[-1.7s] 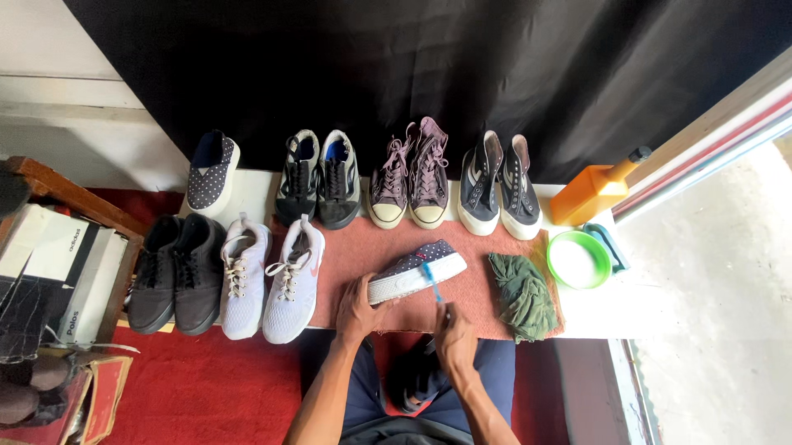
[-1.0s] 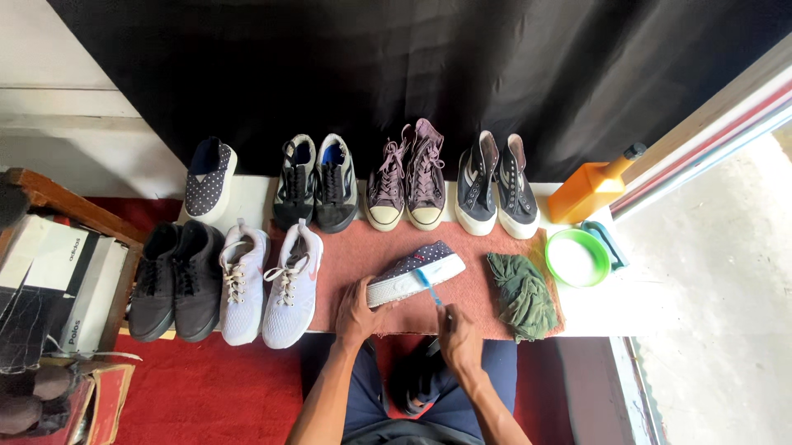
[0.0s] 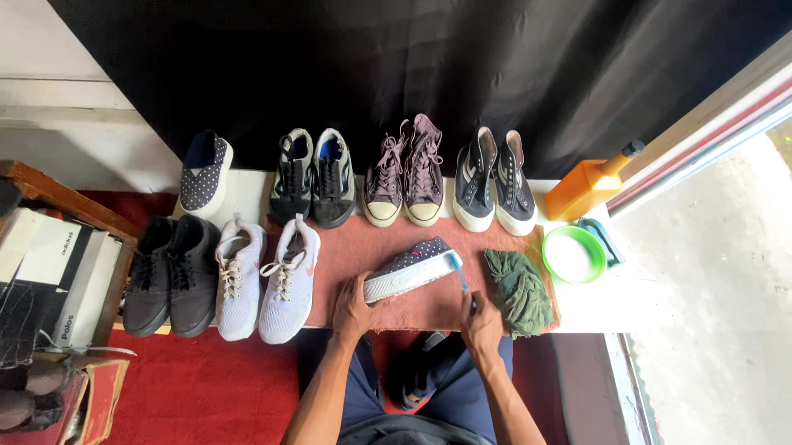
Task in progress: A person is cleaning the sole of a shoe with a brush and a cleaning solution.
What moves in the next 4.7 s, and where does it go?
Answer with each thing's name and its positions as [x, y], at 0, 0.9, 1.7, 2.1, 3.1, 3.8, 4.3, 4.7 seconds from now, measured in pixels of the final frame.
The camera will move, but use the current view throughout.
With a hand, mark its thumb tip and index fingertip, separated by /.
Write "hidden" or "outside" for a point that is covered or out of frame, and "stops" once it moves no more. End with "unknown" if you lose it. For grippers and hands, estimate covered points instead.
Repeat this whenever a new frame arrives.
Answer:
blue toothbrush: [464, 286] [464, 283] [518, 265] [584, 260] [581, 266] [575, 285] [508, 283] [425, 299]
right hand: [466, 292]/[467, 303] [465, 294]/[467, 303] [523, 283]/[521, 285] [589, 272]/[594, 277] [589, 282]/[589, 280] [576, 307]/[578, 307] [510, 304]/[508, 300] [434, 310]/[436, 308]

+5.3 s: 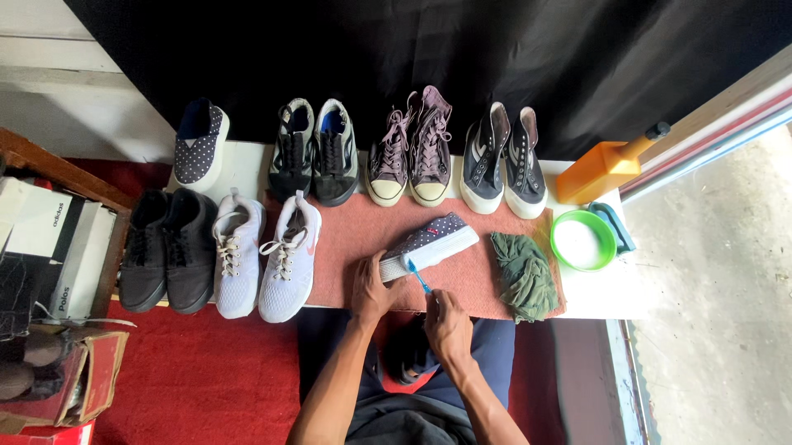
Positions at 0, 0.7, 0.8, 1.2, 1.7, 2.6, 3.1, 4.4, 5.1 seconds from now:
blue toothbrush: [423, 283] [415, 288] [426, 284] [435, 279] [415, 286] [435, 280] [436, 279] [441, 278] [444, 277]
right hand: [428, 296]/[429, 295] [423, 304]/[423, 305] [431, 298]/[433, 301] [439, 295]/[440, 299] [421, 302]/[422, 307] [441, 293]/[442, 293] [441, 292]/[443, 292] [446, 291]/[448, 298] [448, 289]/[450, 297]

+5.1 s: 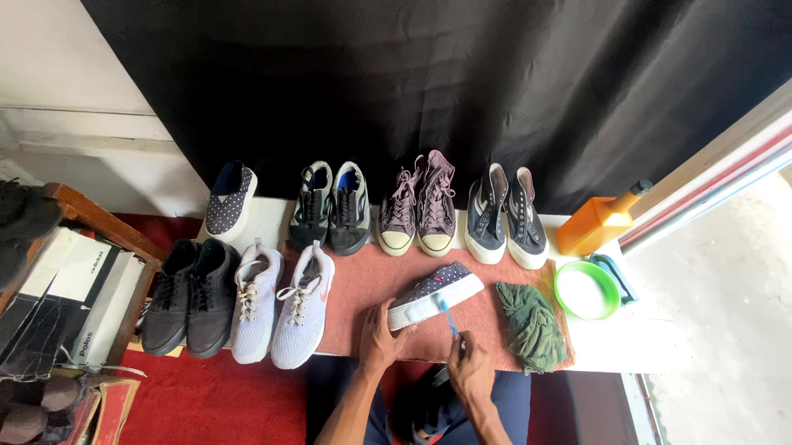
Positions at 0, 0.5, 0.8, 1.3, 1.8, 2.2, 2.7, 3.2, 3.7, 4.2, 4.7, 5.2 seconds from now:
blue toothbrush: [452, 324] [455, 320] [457, 322] [453, 324] [451, 324] [461, 321] [453, 323] [460, 319] [465, 318] [464, 320] [460, 321] [467, 320]
right hand: [456, 336]/[458, 345] [460, 333]/[460, 343] [461, 335]/[462, 343] [457, 336]/[459, 346] [455, 338]/[459, 348] [465, 334]/[467, 343] [457, 337]/[462, 347] [463, 331]/[466, 340] [470, 331]/[473, 339] [468, 334]/[468, 340] [465, 336]/[467, 348] [474, 335]/[472, 338]

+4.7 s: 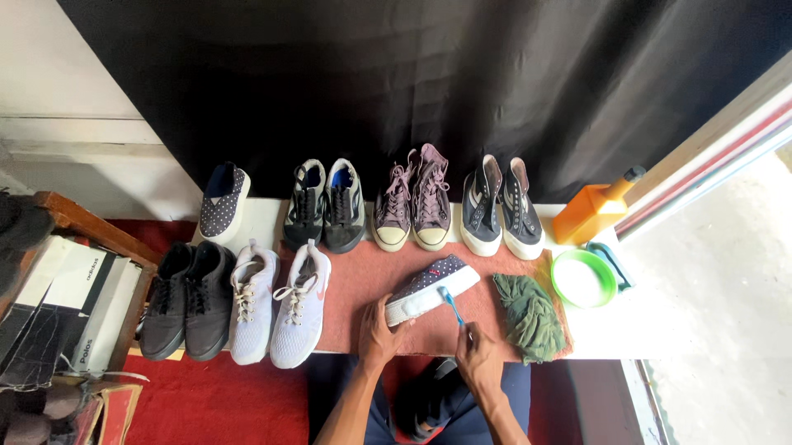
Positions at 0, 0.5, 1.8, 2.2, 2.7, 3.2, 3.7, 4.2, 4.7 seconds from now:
blue toothbrush: [457, 313] [464, 312] [450, 311] [476, 302] [453, 302] [444, 310] [460, 300] [456, 308] [451, 313]
right hand: [463, 328]/[465, 339] [472, 327]/[470, 330] [456, 324]/[456, 328] [477, 318]/[475, 322] [454, 322]/[448, 327] [448, 326]/[442, 332] [466, 317]/[469, 323] [460, 320]/[462, 326] [455, 326]/[456, 333]

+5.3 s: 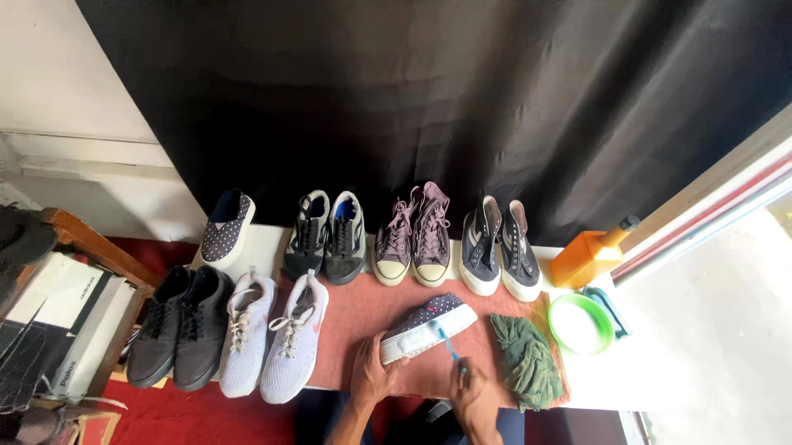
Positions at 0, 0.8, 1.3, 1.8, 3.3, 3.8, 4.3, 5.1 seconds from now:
navy polka-dot slip-on shoe: [428, 329] [428, 329] [427, 328] [429, 327] [435, 328] [423, 329] [416, 340] [414, 337]
blue toothbrush: [452, 350] [464, 346] [452, 351] [442, 348] [458, 345] [457, 344] [447, 346] [439, 338]
left hand: [408, 357]/[387, 332] [408, 359]/[386, 332] [406, 359]/[386, 334] [410, 358]/[386, 331] [445, 302]/[443, 297] [427, 310]/[418, 326] [410, 306]/[415, 315] [405, 300]/[407, 308]
right hand: [456, 367]/[456, 374] [469, 364]/[470, 373] [459, 368]/[462, 378] [449, 366]/[451, 366] [469, 362]/[467, 358] [469, 353]/[469, 354] [452, 349]/[462, 356] [447, 336]/[456, 345]

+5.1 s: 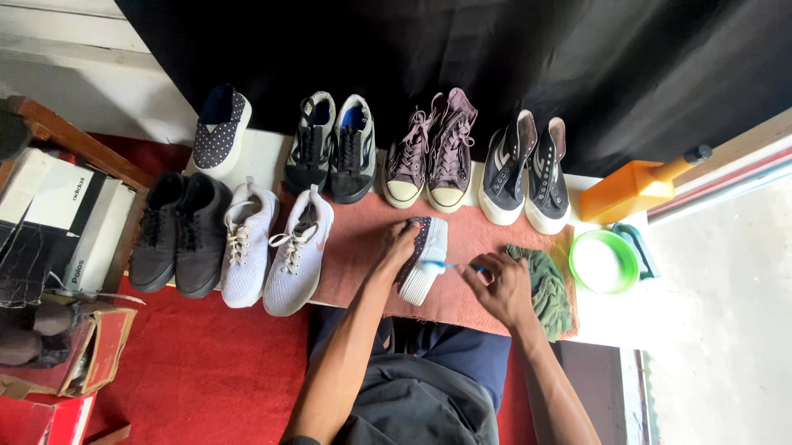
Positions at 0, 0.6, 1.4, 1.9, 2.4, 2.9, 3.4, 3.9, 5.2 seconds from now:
blue toothbrush: [450, 266] [447, 270] [517, 235] [611, 268] [618, 280] [605, 284] [464, 269] [445, 266] [452, 270]
right hand: [459, 265]/[468, 275] [456, 270]/[466, 276] [528, 243]/[529, 252] [618, 288]/[612, 294] [626, 298]/[617, 297] [607, 308]/[606, 307] [479, 276]/[469, 278] [457, 270]/[456, 270] [469, 253]/[481, 274]

